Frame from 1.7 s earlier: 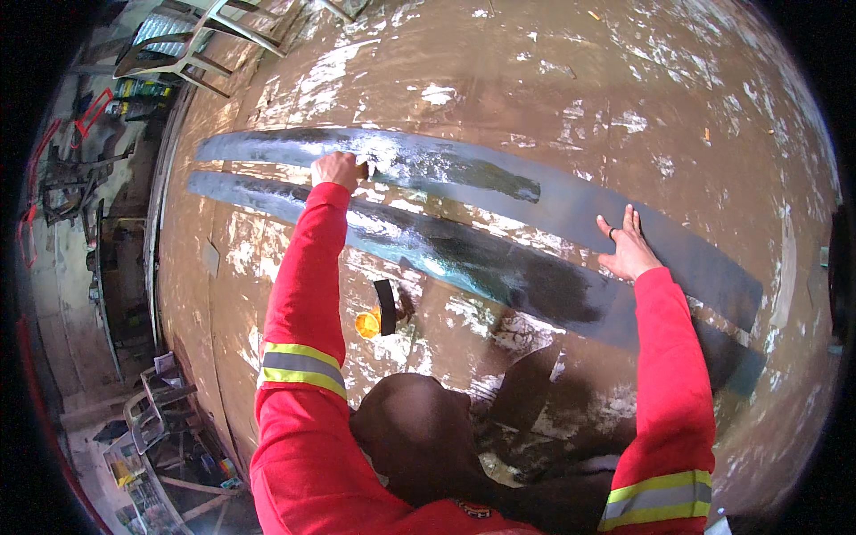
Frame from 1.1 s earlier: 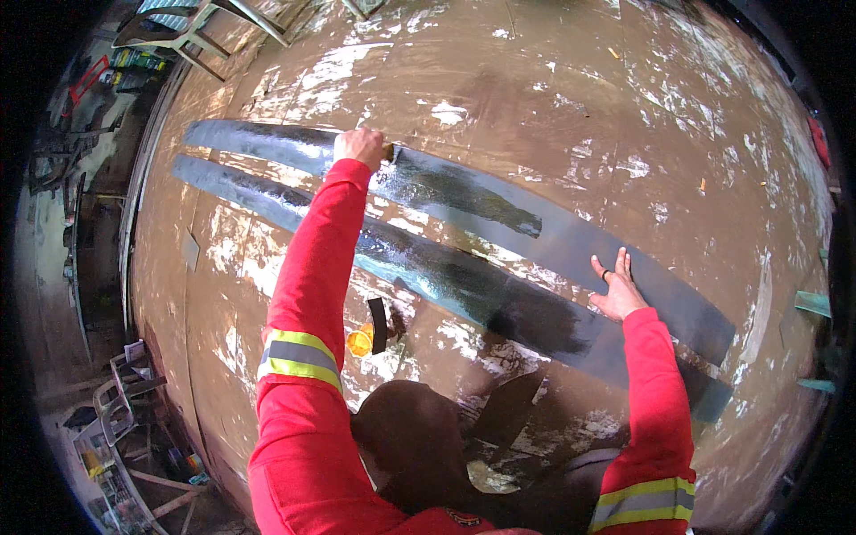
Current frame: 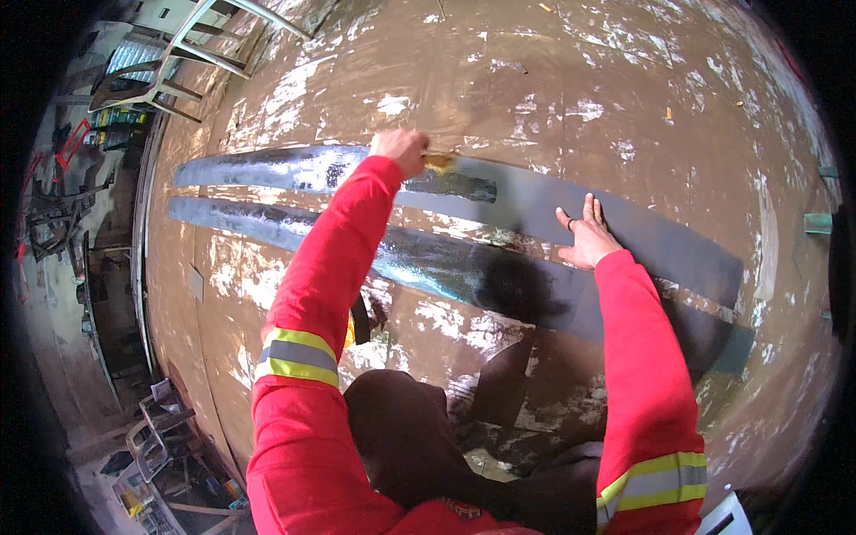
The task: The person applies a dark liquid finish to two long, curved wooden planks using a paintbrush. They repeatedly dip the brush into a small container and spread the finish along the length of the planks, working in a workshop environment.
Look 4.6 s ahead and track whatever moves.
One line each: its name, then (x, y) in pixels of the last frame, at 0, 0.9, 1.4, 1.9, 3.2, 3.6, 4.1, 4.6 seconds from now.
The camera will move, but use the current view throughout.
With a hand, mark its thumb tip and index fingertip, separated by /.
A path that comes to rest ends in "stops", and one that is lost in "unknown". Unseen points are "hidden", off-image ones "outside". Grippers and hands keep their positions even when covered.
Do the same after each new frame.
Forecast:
yellow-handled paintbrush: (431, 160) (405, 193) (379, 185) (422, 202) (435, 156) (313, 234) (337, 332) (322, 342)
left hand: (424, 157)/(419, 154) (392, 192)/(389, 187) (370, 182)/(367, 180) (415, 194)/(407, 189) (422, 151)/(420, 149) (288, 250)/(284, 235) (319, 334)/(323, 332) (306, 341)/(308, 340)
right hand: (563, 254)/(561, 210) (563, 251)/(561, 211) (563, 250)/(561, 209) (562, 249)/(560, 207) (559, 249)/(560, 209) (569, 248)/(562, 204) (541, 239)/(532, 215) (378, 331)/(371, 300)

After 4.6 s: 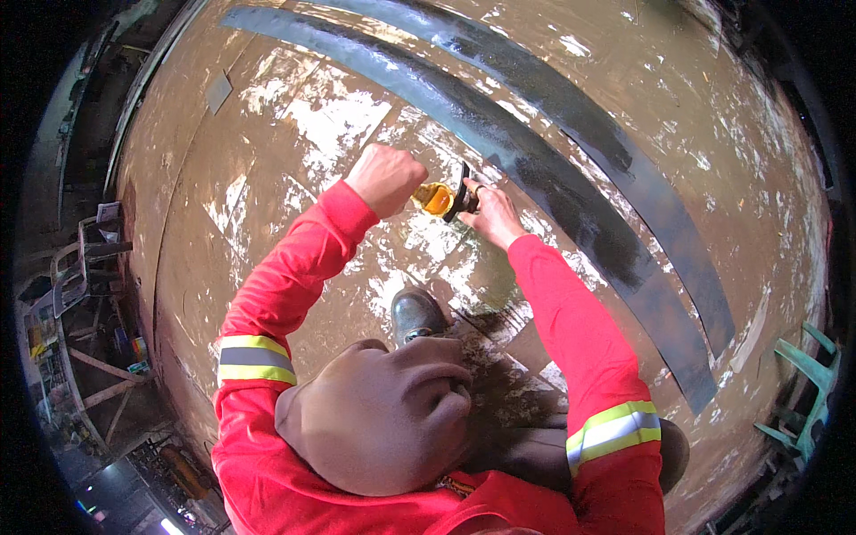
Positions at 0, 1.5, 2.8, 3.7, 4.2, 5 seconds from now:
yellow-handled paintbrush: (421, 193) (403, 208) (398, 204) (472, 176) (633, 160) (622, 123)
left hand: (400, 183)/(403, 182) (381, 229)/(379, 224) (384, 230)/(392, 229) (443, 191)/(442, 189) (629, 148)/(629, 141) (625, 111)/(621, 104)
right hand: (464, 217)/(470, 183) (457, 219)/(464, 189) (668, 269)/(670, 255) (686, 279)/(686, 265) (654, 246)/(649, 223) (647, 251)/(642, 223)

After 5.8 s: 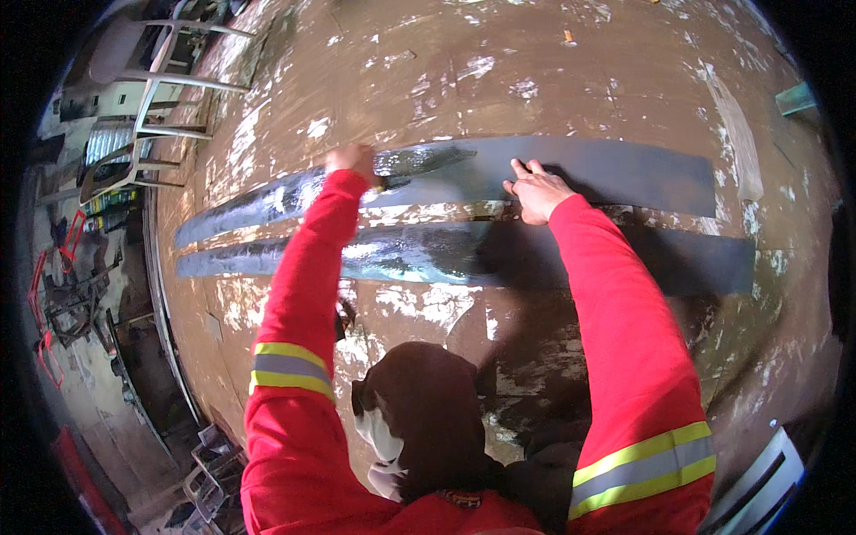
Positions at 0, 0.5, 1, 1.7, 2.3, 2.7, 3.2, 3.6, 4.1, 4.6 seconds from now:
yellow-handled paintbrush: (377, 181) (363, 193) (377, 197) (372, 174) (428, 158) (412, 189) (433, 186) (377, 196) (395, 157) (493, 135)
left hand: (381, 184)/(367, 166) (377, 189)/(351, 176) (362, 193)/(360, 191) (360, 176)/(356, 173) (412, 160)/(406, 153) (397, 185)/(393, 176) (415, 186)/(408, 179) (371, 194)/(359, 189) (396, 153)/(382, 144) (472, 131)/(468, 126)
right hand: (528, 207)/(509, 188) (523, 196)/(505, 185) (532, 204)/(506, 183) (534, 206)/(507, 184) (536, 206)/(510, 186) (551, 201)/(527, 183) (547, 199)/(526, 183) stops

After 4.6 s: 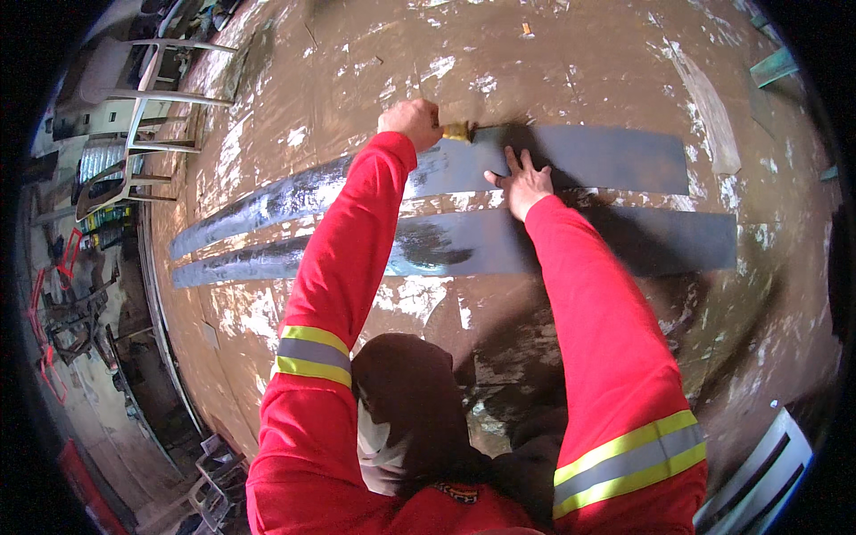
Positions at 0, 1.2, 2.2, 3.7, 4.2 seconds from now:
yellow-handled paintbrush: (452, 131) (345, 191) hidden (302, 345) (256, 362)
left hand: (431, 129)/(428, 125) (329, 209)/(318, 209) (305, 323)/(305, 327) (292, 360)/(290, 356) (258, 383)/(254, 378)
right hand: (508, 186)/(491, 176) (504, 184)/(486, 171) (541, 187)/(521, 157) (342, 331)/(335, 309) (362, 323)/(355, 304)

